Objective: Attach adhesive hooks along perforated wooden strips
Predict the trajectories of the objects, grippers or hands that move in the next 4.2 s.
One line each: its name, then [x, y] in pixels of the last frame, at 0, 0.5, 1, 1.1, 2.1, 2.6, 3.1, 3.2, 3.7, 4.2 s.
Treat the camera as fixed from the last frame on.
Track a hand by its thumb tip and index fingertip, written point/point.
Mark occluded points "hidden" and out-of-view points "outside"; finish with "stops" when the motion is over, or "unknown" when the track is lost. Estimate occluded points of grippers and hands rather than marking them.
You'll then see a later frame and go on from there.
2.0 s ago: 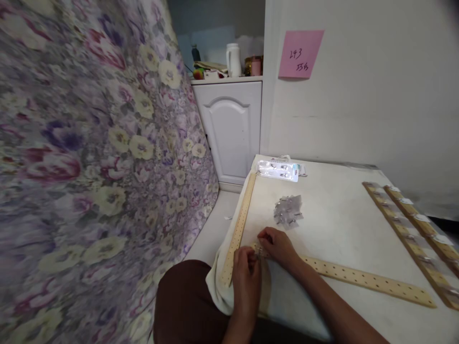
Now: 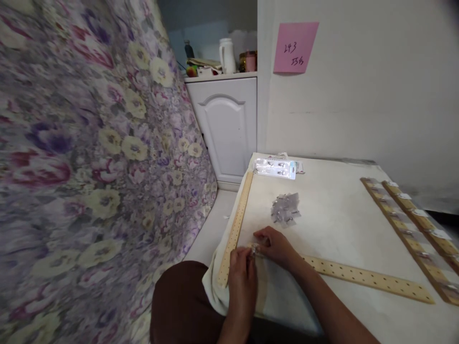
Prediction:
clear adhesive hook: [254, 247] [254, 246] [255, 245] [255, 245] [254, 236] stops
clear adhesive hook: hidden hidden hidden hidden hidden hidden hidden [292, 214] [298, 218] [287, 265]
left hand: [253, 258]/[255, 251] [253, 255]/[257, 253] [254, 254]/[258, 254] [253, 254]/[257, 255] [249, 263]/[250, 253] [249, 263]/[250, 255] [253, 262]/[252, 253] [253, 262]/[253, 253] [254, 262]/[254, 253] [284, 275]/[282, 273]
right hand: [260, 248]/[255, 236] [260, 247]/[254, 235] [259, 248]/[255, 235] [260, 247]/[255, 235] [301, 267]/[295, 253] [306, 263]/[301, 255] [301, 223]/[296, 222] [297, 218]/[292, 217] [306, 223]/[301, 224] [300, 265]/[295, 268]

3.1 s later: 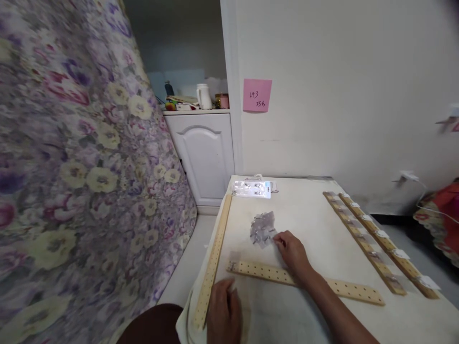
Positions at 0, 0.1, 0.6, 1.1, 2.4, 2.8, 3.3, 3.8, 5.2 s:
clear adhesive hook: hidden [270, 235] [274, 238] [266, 289] [273, 301] [268, 288] [251, 267] stops
left hand: [234, 293]/[233, 283] [234, 293]/[234, 283] [235, 294]/[235, 283] [263, 301]/[263, 299] [273, 306]/[273, 298] [268, 300]/[260, 290] [251, 284]/[248, 276] [250, 279]/[248, 270] [252, 306]/[258, 279]
right hand: [278, 243]/[274, 243] [275, 238]/[270, 237] [282, 242]/[278, 244] [278, 287]/[273, 291] [278, 294]/[277, 291] [275, 278]/[270, 277] [257, 260]/[253, 260] [256, 256]/[251, 257] [256, 255]/[252, 256]

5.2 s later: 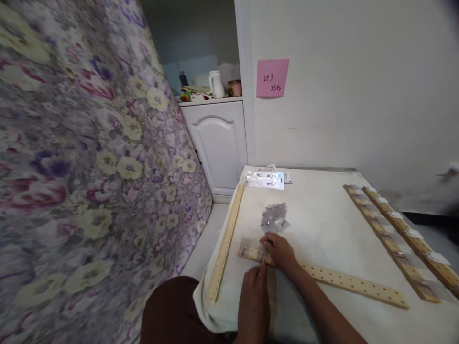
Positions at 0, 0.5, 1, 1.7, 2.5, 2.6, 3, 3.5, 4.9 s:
clear adhesive hook: hidden hidden hidden hidden hidden hidden hidden [276, 231] [299, 280]
left hand: [260, 288]/[266, 264] [259, 288]/[266, 265] [258, 287]/[265, 263] [258, 287]/[267, 265] [259, 287]/[265, 267] [259, 287]/[266, 265] [257, 287]/[266, 263] [259, 288]/[266, 268] [297, 285]/[298, 283]
right hand: [266, 242]/[261, 243] [266, 242]/[261, 243] [266, 242]/[261, 244] [263, 252]/[261, 243] [267, 246]/[263, 242] [267, 247]/[264, 242] [264, 251]/[262, 243] [277, 236]/[273, 235] [305, 281]/[302, 285]

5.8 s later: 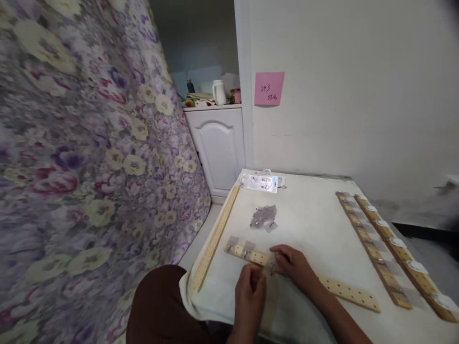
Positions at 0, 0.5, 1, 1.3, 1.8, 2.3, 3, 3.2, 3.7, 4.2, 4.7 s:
clear adhesive hook: [271, 264] [263, 255] [262, 256] [262, 255] [263, 254] [263, 255] [264, 255] [264, 255] [265, 254] [267, 255] [266, 259]
left hand: [263, 276]/[262, 277] [260, 281]/[267, 269] [260, 282]/[266, 266] [260, 283]/[266, 266] [260, 283]/[267, 267] [260, 285]/[267, 266] [260, 284]/[268, 266] [260, 283]/[268, 267] [260, 283]/[267, 266] [260, 281]/[266, 265] [256, 283]/[263, 264]
right hand: [278, 255]/[271, 251] [269, 249]/[262, 248] [268, 250]/[261, 248] [268, 250]/[262, 248] [268, 250]/[262, 248] [268, 250]/[262, 248] [267, 250]/[262, 248] [266, 253]/[263, 248] stops

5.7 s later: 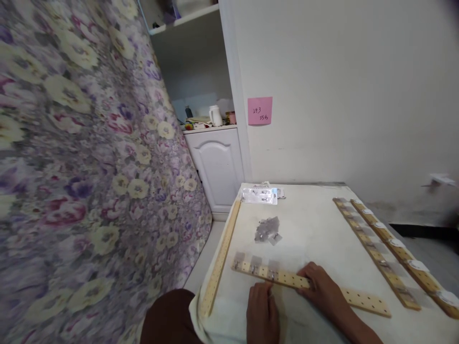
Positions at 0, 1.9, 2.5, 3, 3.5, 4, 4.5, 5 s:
perforated wooden strip: [306, 285] [292, 276] stops
clear adhesive hook: hidden [283, 248] [290, 285] [283, 288] [287, 284] [286, 268] [281, 263] [281, 262]
left hand: [270, 296]/[274, 288] [272, 294]/[275, 288] [291, 292]/[290, 284] [288, 297]/[287, 291] [286, 293]/[280, 288] [278, 282]/[282, 284] [276, 272]/[279, 273] [276, 273]/[277, 270]
right hand: [304, 289]/[299, 283] [292, 246]/[288, 247] [294, 282]/[292, 290] [295, 290]/[285, 291] [297, 280]/[293, 277] [292, 263]/[285, 263] [287, 258]/[281, 256] [287, 259]/[281, 254]

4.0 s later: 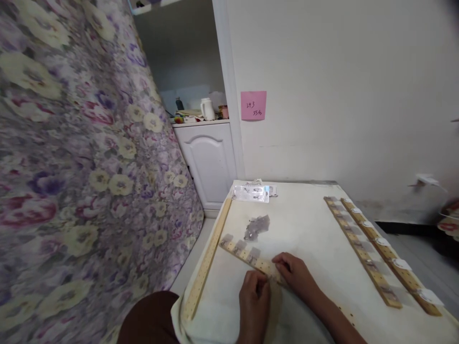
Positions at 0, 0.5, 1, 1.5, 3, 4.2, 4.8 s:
left hand: [265, 285]/[268, 287] [263, 275]/[266, 275] [263, 275]/[265, 272] [263, 295]/[268, 276] [264, 298]/[272, 276] stops
right hand: [280, 265]/[273, 264] [275, 260]/[270, 257] stops

